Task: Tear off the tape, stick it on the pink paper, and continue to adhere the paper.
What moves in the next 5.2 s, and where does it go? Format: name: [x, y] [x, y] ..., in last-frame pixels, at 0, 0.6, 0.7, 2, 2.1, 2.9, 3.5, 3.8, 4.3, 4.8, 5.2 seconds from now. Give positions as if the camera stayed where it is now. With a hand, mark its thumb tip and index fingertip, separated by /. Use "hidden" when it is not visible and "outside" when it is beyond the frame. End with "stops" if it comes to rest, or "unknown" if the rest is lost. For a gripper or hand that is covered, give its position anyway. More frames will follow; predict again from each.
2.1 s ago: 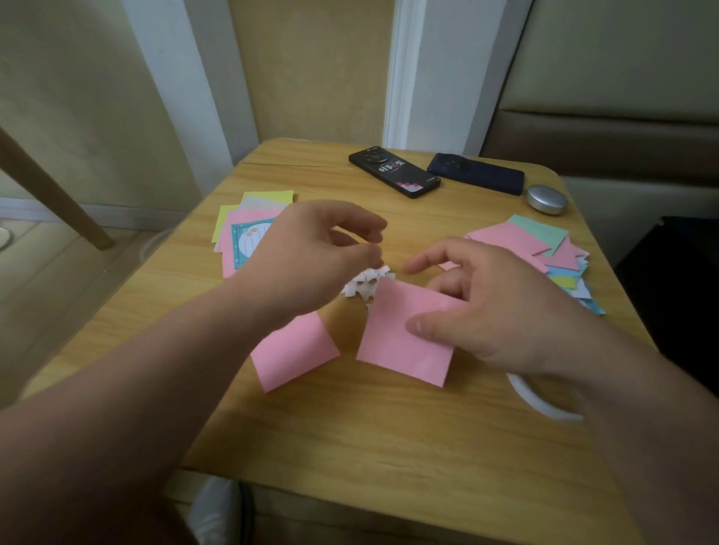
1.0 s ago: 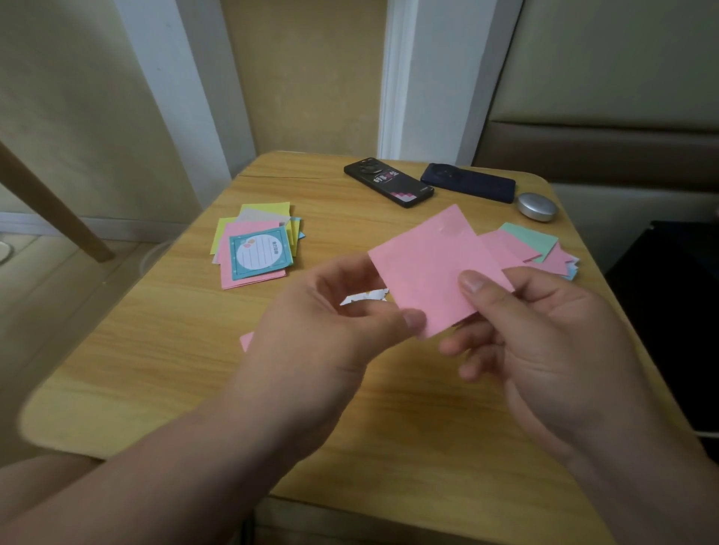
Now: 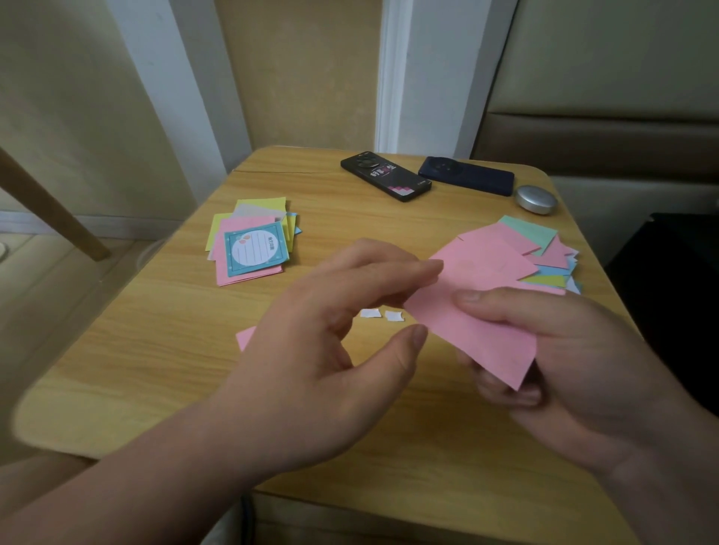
pink paper square with green back: [477, 326] [480, 323] [491, 331] [464, 316] [474, 316] [401, 314] [172, 235] [172, 233] [264, 306] [416, 299] [412, 277]
pink paper square: [245, 338] [245, 338] [245, 338] [245, 338] [245, 338] [228, 356] [216, 368] [210, 388] [286, 364] [497, 317] [416, 310]
left hand: [415, 326]/[436, 269] [422, 318]/[438, 278] [417, 310]/[438, 293] [337, 261]/[325, 198] [367, 271]/[376, 255] [374, 302]/[375, 318] [153, 229]/[156, 229] [149, 223]/[153, 226] [247, 291]/[245, 300] [418, 298]/[418, 281] [405, 319]/[420, 282]
right hand: [460, 304]/[451, 306] [465, 308]/[454, 310] [466, 315]/[458, 325] [431, 335]/[430, 370] [439, 332]/[431, 356] [387, 344]/[380, 352] [221, 380]/[279, 348] [230, 400]/[292, 349] [336, 339]/[345, 330] [486, 293]/[459, 281] [436, 325]/[419, 290]

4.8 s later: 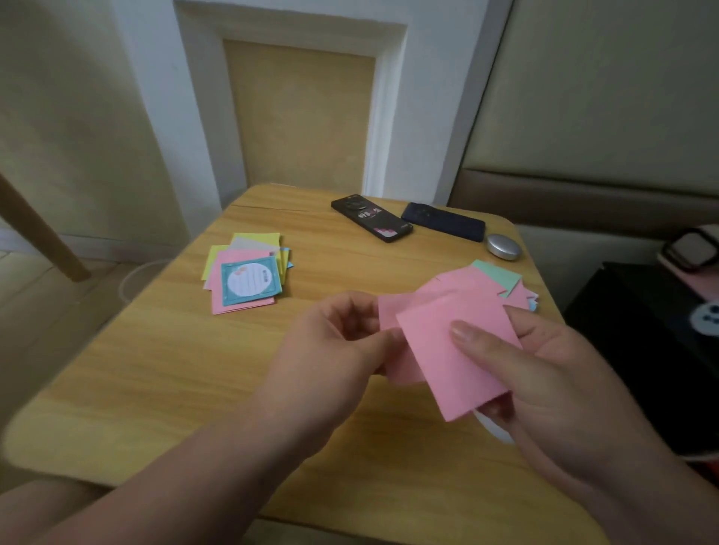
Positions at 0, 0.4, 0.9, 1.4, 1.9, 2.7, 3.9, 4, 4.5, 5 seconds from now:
pink paper square with green back: [399, 335] [395, 316] [391, 326] [375, 365] [381, 371] hidden [409, 340] [416, 326] [431, 346] [429, 358]
pink paper square: [461, 353] [400, 345] [395, 353] [404, 353] [401, 351] [400, 357] [412, 307] [409, 291] [385, 300] [378, 305]
left hand: [400, 334]/[400, 319] [389, 352]/[402, 321] [386, 369]/[399, 345] [385, 353]/[398, 315] [380, 350]/[397, 318] [378, 357]/[401, 330] [378, 339]/[381, 355] [374, 336]/[374, 360] [394, 359]/[388, 389] [374, 325]/[401, 339]
right hand: [455, 332]/[434, 322] [415, 358]/[402, 328] [425, 362]/[397, 346] [428, 358]/[400, 349] [424, 359]/[401, 349] [424, 363]/[392, 358] [453, 289]/[387, 334] [468, 298]/[403, 349] [423, 347]/[404, 325] [427, 358]/[405, 326]

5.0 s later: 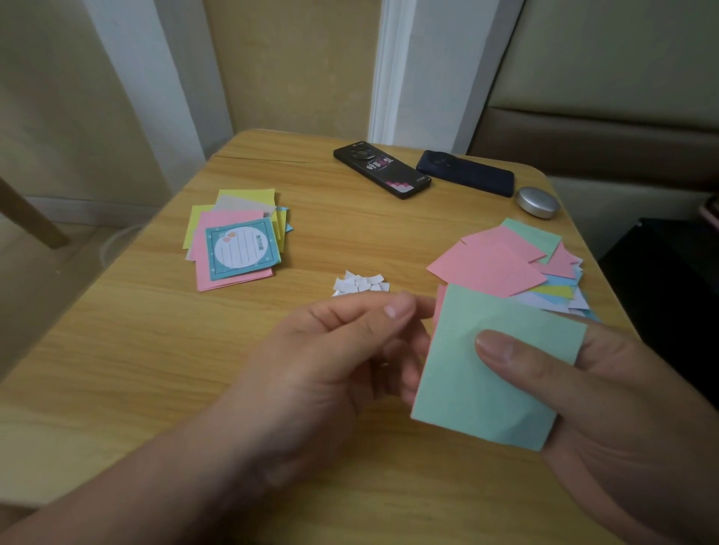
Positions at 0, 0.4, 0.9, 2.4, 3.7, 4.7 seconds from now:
pink paper square with green back: [497, 366] [497, 382] [485, 385] [465, 405] [470, 334] hidden
pink paper square: [439, 303] hidden hidden hidden hidden [369, 314]
left hand: [411, 315]/[443, 330] [432, 339]/[447, 360] [454, 373]/[455, 365] [462, 404]/[450, 420] [393, 278]/[404, 426] [329, 283]/[309, 305]
right hand: [526, 392]/[455, 316] [524, 402]/[452, 339] [455, 358]/[446, 356] [480, 332]/[472, 372] [499, 357]/[483, 384] [388, 315]/[402, 345]

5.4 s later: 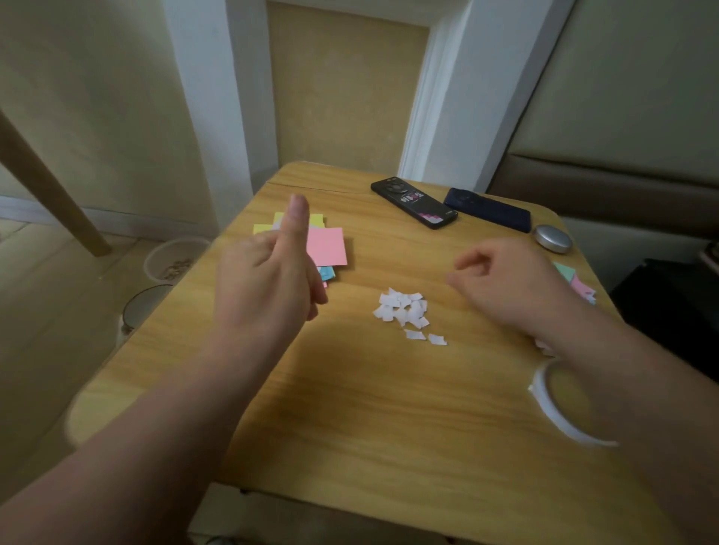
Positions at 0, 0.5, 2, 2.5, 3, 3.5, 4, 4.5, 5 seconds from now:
pink paper square: [515, 288] [510, 286] [459, 417] stops
white tape roll: [573, 405] [573, 405] [593, 438] [581, 406] [541, 400] [524, 392] [538, 381] [547, 373] [552, 395]
small piece of white tape: hidden hidden hidden hidden hidden hidden hidden [451, 307] [489, 327]
left hand: [292, 190]/[324, 285] [455, 296]/[430, 344] [569, 380]/[546, 371] [575, 371]/[566, 355] [516, 317]/[518, 310] [515, 311]/[505, 289] [472, 284]/[482, 280] [470, 329]/[467, 316] [504, 356]/[504, 327]
right hand: [446, 273]/[452, 262] [508, 296]/[509, 291] [561, 400]/[547, 384] [565, 359]/[538, 299] [520, 333]/[486, 330] [505, 317]/[481, 334] [476, 310]/[475, 336] [516, 350]/[512, 347] [517, 376]/[516, 356]

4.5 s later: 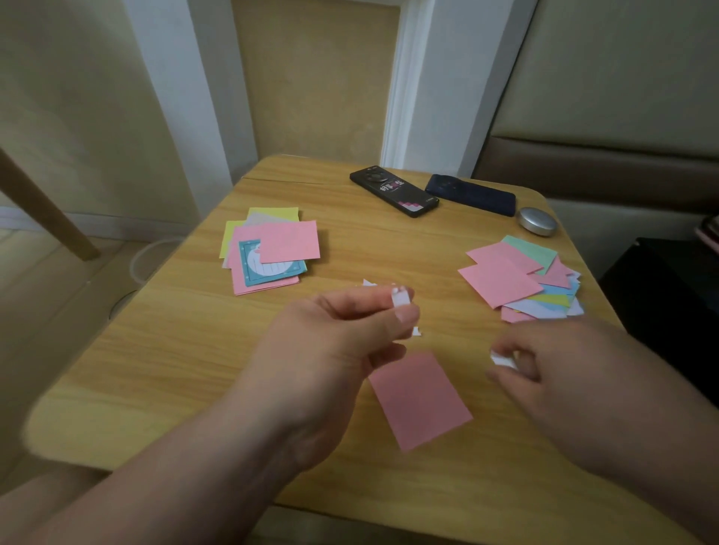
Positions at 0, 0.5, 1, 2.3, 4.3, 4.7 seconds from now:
white tape roll: [504, 361] [505, 384] stops
small piece of white tape: [401, 297] [442, 316] [474, 312] [414, 305] [460, 308] [459, 327]
left hand: [418, 318]/[419, 305] [456, 346]/[458, 315] [451, 395]/[489, 316] [450, 349]/[428, 310] [477, 371]/[486, 304] [458, 394]/[477, 318]
right hand: [478, 339]/[477, 335] [475, 365]/[479, 344] [467, 317]/[476, 329] [473, 320]/[469, 278] [451, 318]/[448, 286] [469, 322]/[456, 317]

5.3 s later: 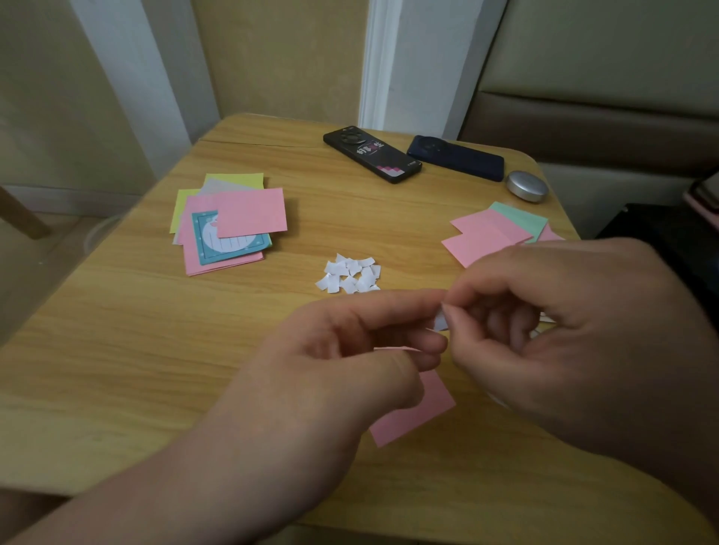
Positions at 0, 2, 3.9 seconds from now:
small piece of white tape: [442, 318] [446, 311] [438, 286]
left hand: [415, 413]/[467, 323] [339, 236]/[461, 317] [411, 243]/[455, 291]
right hand: [453, 311]/[453, 323] [444, 325]/[450, 334] [435, 296]/[439, 319]

